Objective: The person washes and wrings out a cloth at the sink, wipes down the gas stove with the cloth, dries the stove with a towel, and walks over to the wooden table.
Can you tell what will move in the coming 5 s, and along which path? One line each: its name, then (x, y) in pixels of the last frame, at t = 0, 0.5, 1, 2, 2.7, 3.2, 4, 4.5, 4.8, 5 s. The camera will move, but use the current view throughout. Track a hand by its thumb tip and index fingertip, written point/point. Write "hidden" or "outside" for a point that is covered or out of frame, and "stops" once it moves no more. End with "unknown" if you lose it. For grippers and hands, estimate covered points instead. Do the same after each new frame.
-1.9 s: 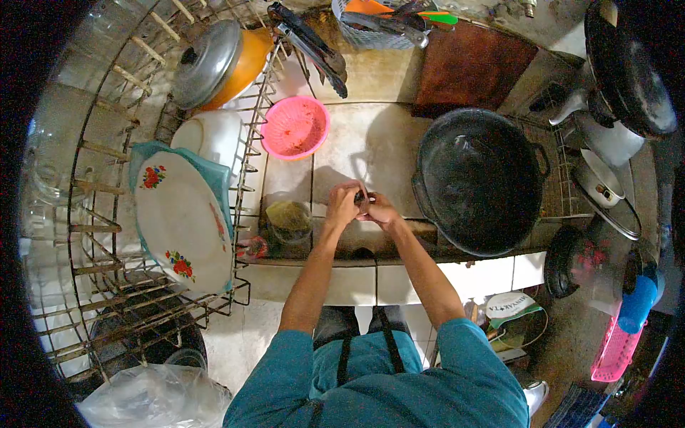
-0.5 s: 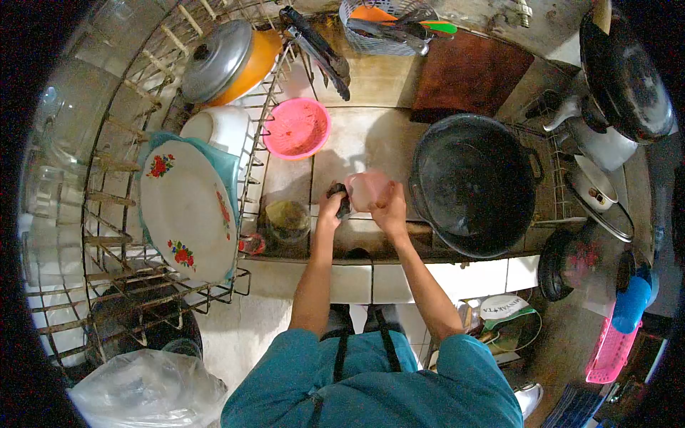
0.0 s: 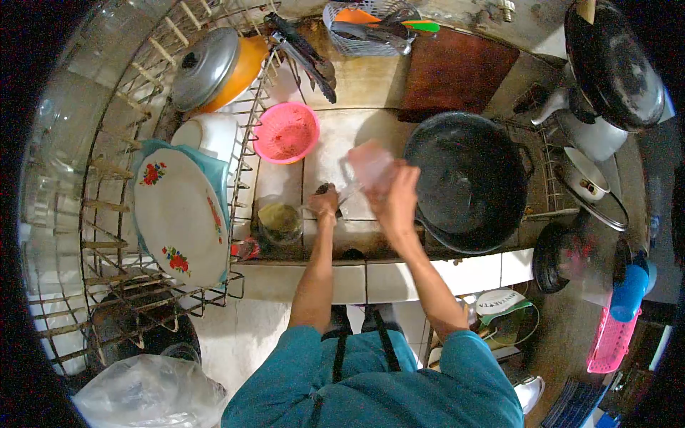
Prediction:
dark grey cloth: (327, 198) (330, 196) (318, 199) (322, 206) (345, 200) (336, 201) (352, 203) (362, 215) (369, 215) (377, 216)
small translucent pink plastic container: (371, 167) (467, 201) (434, 174) (415, 158) (482, 206) stops
left hand: (331, 183)/(326, 189) (332, 184)/(331, 181) (316, 183)/(307, 191) (323, 190)/(323, 193) (323, 175)/(337, 184) (322, 169)/(338, 180) (347, 174)/(355, 170) (345, 216)/(361, 185) (352, 215)/(360, 187) (358, 218)/(364, 196)
right hand: (372, 189)/(397, 165) (460, 210)/(481, 199) (433, 184)/(430, 176) (402, 174)/(430, 172) (335, 183)/(328, 185) (336, 173)/(325, 180) (346, 205)/(342, 195) (354, 219)/(349, 208) (358, 230)/(358, 214) (360, 225)/(360, 222)

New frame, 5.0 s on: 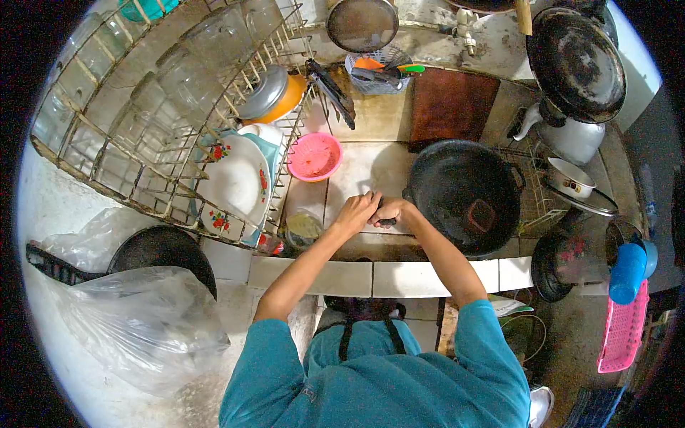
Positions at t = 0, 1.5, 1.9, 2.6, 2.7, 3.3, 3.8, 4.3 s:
dark grey cloth: (383, 216) (364, 192) (362, 195) (368, 194) (371, 197) (370, 208) (367, 213) (364, 206)
left hand: (368, 218)/(373, 199) (370, 207)/(369, 204) (365, 208)/(362, 200) (369, 216)/(365, 175) (366, 218)/(365, 181) (363, 210)/(361, 196) (362, 217)/(358, 210) (365, 213)/(359, 209)
right hand: (369, 223)/(369, 222) (366, 192)/(365, 187) (364, 190)/(363, 184) (370, 213)/(368, 201) (374, 214)/(373, 203) (374, 211)/(377, 208) (371, 211)/(374, 211) (370, 202)/(372, 201)

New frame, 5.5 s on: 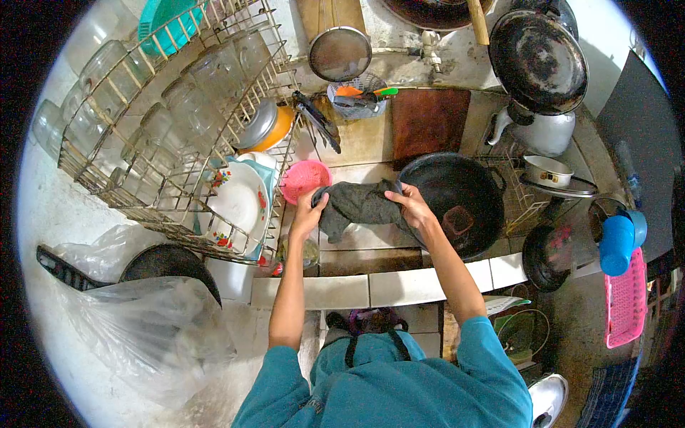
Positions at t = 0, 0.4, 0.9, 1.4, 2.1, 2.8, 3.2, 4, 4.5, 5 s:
dark grey cloth: (361, 207) (371, 206) (378, 215) (365, 230) (380, 273) (429, 334) (406, 330) (362, 234) (433, 310) outside
left hand: (328, 195)/(330, 192) (332, 198)/(328, 193) (333, 207)/(343, 207) (331, 220)/(360, 212) (351, 264)/(351, 259) (419, 312)/(428, 309) (395, 304)/(398, 306) (348, 209)/(357, 228) (440, 289)/(442, 277) outside/(486, 425)
right hand: (387, 194)/(385, 186) (404, 185)/(408, 173) (417, 187)/(419, 184) (360, 244)/(368, 229) (390, 294)/(392, 262) (435, 346)/(439, 327) (422, 330)/(419, 322) (376, 213)/(371, 221) (447, 318)/(449, 309) outside

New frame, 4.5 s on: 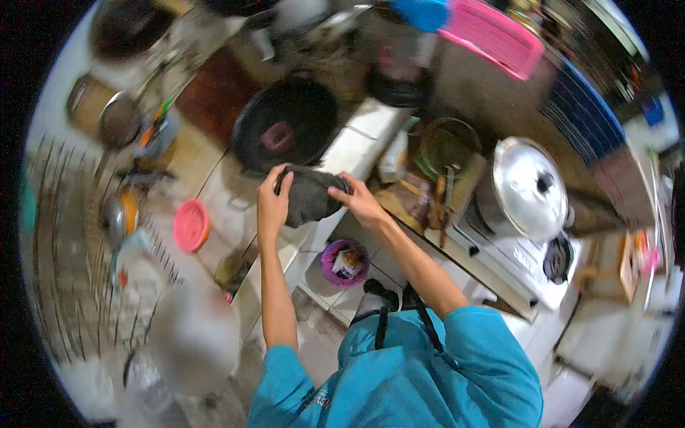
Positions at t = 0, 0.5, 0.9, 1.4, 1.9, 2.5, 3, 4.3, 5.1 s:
dark grey cloth: (310, 195) (492, 257) (538, 293) (557, 317) (566, 307) (550, 294) (520, 256) (543, 254) (543, 228)
left hand: (291, 175)/(287, 168) (498, 238)/(491, 231) (539, 281)/(533, 279) (561, 334)/(563, 330) (552, 303)/(551, 300) (513, 274)/(511, 272) (482, 258)/(480, 255) (512, 257)/(510, 256) (490, 260)/(488, 258)
right hand: (328, 189)/(328, 182) (501, 260)/(498, 256) (549, 293)/(544, 295) (551, 328)/(547, 316) (562, 305)/(568, 301) (542, 289)/(553, 286) (506, 254)/(519, 246) (533, 255)/(544, 244) (529, 231)/(536, 216)

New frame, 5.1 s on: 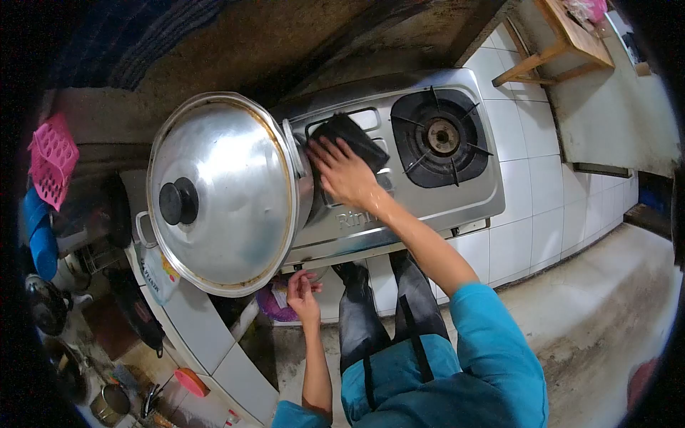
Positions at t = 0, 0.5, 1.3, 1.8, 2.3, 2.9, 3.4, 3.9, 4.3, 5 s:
dark grey cloth: (349, 144) (446, 217) (493, 140) (445, 74) (350, 94) (347, 124) (358, 173) (357, 211) (391, 230) (257, 264)
left hand: (304, 278)/(305, 271) (319, 270)/(322, 262) (346, 232)/(346, 226) (339, 241)/(340, 235) (315, 265)/(315, 259) (325, 272)/(325, 266) (311, 298)/(311, 292) (260, 317)/(262, 311) (255, 309)/(256, 302) (233, 320)/(235, 315)
right hand: (324, 180)/(313, 150) (429, 237)/(436, 210) (499, 140)/(490, 121) (444, 78)/(423, 69) (340, 102)/(318, 84) (330, 149)/(310, 130) (345, 197)/(337, 168) (321, 222)/(320, 196) (376, 239)/(381, 218) (241, 273)/(234, 256)

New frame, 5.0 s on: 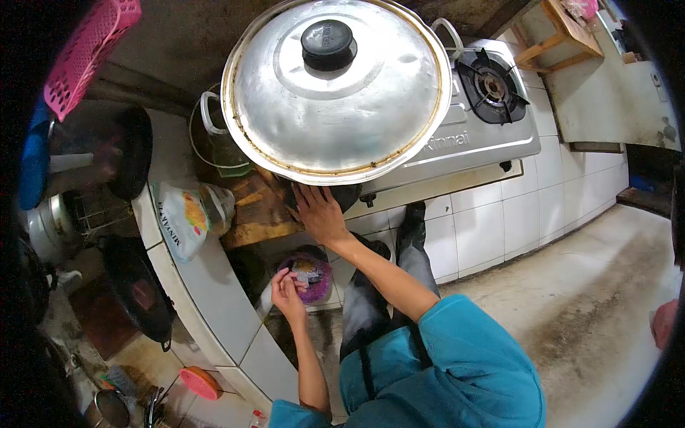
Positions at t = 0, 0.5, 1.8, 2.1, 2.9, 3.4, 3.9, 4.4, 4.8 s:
dark grey cloth: (325, 197) (435, 164) (532, 134) (488, 139) (396, 54) hidden hidden hidden (369, 188)
left hand: (286, 275)/(287, 269) (310, 259)/(310, 252) (493, 162)/(492, 161) (480, 159)/(478, 157) (427, 185)/(425, 183) (401, 216)/(400, 214) (381, 223)/(379, 217) (305, 236)/(307, 228) (267, 251)/(272, 244)
right hand: (301, 212)/(297, 187) (424, 178)/(426, 154) (525, 139)/(530, 122) (479, 156)/(475, 132) (390, 73)/(370, 56) (360, 45)/(344, 43) (388, 42)/(373, 34) (427, 125)/(428, 110) (373, 203)/(360, 173)

